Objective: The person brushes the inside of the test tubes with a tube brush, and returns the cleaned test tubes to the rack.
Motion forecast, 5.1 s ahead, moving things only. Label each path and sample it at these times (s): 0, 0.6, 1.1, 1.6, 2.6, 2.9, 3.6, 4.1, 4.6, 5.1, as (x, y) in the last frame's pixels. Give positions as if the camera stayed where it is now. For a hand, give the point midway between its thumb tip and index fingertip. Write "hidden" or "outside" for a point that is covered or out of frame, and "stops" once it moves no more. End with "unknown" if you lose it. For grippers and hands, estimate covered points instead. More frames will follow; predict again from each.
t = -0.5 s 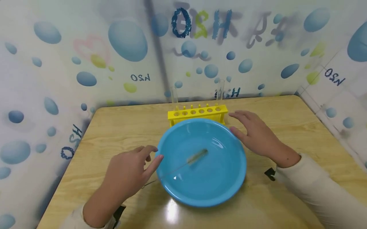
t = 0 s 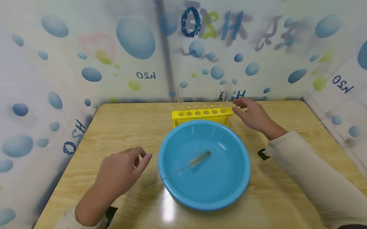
wire-handled tube brush: (179, 170) (179, 170) (179, 170) (179, 170) (179, 170) (182, 167) (181, 164) (178, 160) (179, 157) (181, 150)
clear glass test tube: (226, 99) (226, 99) (226, 99) (226, 99) (226, 99) (231, 96) (242, 85) (246, 130) (239, 136) (240, 135)
left hand: (145, 159) (159, 157) (161, 156) (163, 150) (157, 148) (158, 175) (159, 176) (156, 167) (154, 163) (154, 153)
right hand: (230, 105) (230, 110) (226, 129) (222, 110) (227, 100) (224, 102) (235, 92) (237, 130) (236, 139) (238, 136)

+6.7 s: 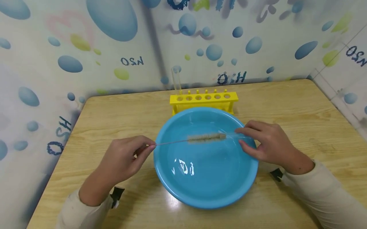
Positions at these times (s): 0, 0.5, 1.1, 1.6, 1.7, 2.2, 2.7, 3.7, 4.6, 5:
wire-handled tube brush: (182, 141) (186, 144) (186, 139) (183, 140) (183, 140) (187, 140) (195, 141) (212, 139) (223, 138) (229, 139)
left hand: (153, 147) (156, 150) (145, 146) (125, 148) (126, 148) (133, 151) (146, 153) (163, 151) (176, 152) (183, 152)

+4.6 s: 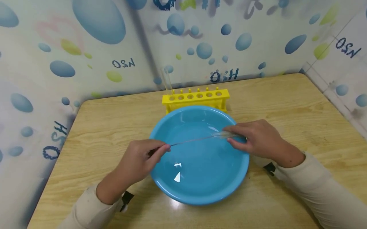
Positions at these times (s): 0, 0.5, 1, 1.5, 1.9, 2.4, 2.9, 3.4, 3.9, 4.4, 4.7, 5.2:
wire-handled tube brush: (212, 136) (218, 137) (218, 137) (217, 137) (222, 139) (228, 141) (225, 141) (222, 143) (220, 143) (224, 142) (223, 142) (221, 143)
left hand: (166, 151) (173, 151) (170, 149) (170, 147) (174, 148) (183, 156) (179, 155) (174, 158) (175, 158) (179, 156) (176, 156) (174, 156)
right hand: (223, 136) (222, 137) (222, 136) (222, 137) (222, 139) stops

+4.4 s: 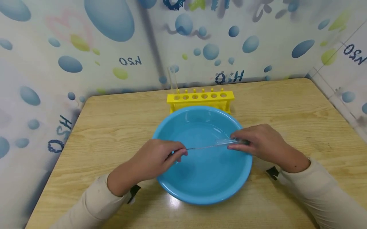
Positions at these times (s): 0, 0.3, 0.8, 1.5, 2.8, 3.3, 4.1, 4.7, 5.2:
wire-handled tube brush: (229, 143) (228, 143) (225, 144) (219, 145) (210, 144) (208, 145) (204, 145) (208, 147) (213, 146)
left hand: (183, 155) (180, 155) (177, 155) (172, 159) (162, 160) (160, 154) (158, 156) (161, 159) (166, 159)

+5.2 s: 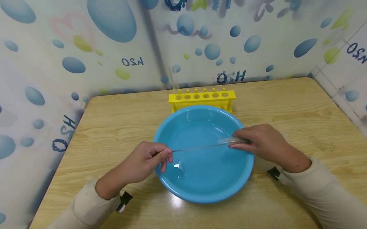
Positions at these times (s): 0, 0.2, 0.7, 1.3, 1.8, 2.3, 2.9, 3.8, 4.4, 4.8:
wire-handled tube brush: (214, 145) (219, 145) (229, 143) (236, 142) (240, 142) (245, 141) (243, 142) (237, 142) (231, 143) (228, 142)
left hand: (168, 158) (173, 160) (183, 160) (190, 154) (193, 153) (199, 150) (197, 156) (191, 155) (185, 153) (182, 153)

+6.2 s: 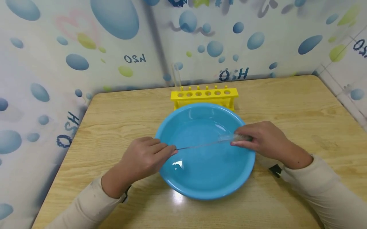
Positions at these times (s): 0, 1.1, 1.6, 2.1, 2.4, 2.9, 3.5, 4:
wire-handled tube brush: (218, 142) (231, 140) (238, 139) (243, 139) (244, 139) (244, 139) (241, 138) (237, 138)
left hand: (172, 152) (186, 151) (194, 148) (199, 148) (199, 149) (197, 150) (190, 148) (188, 146)

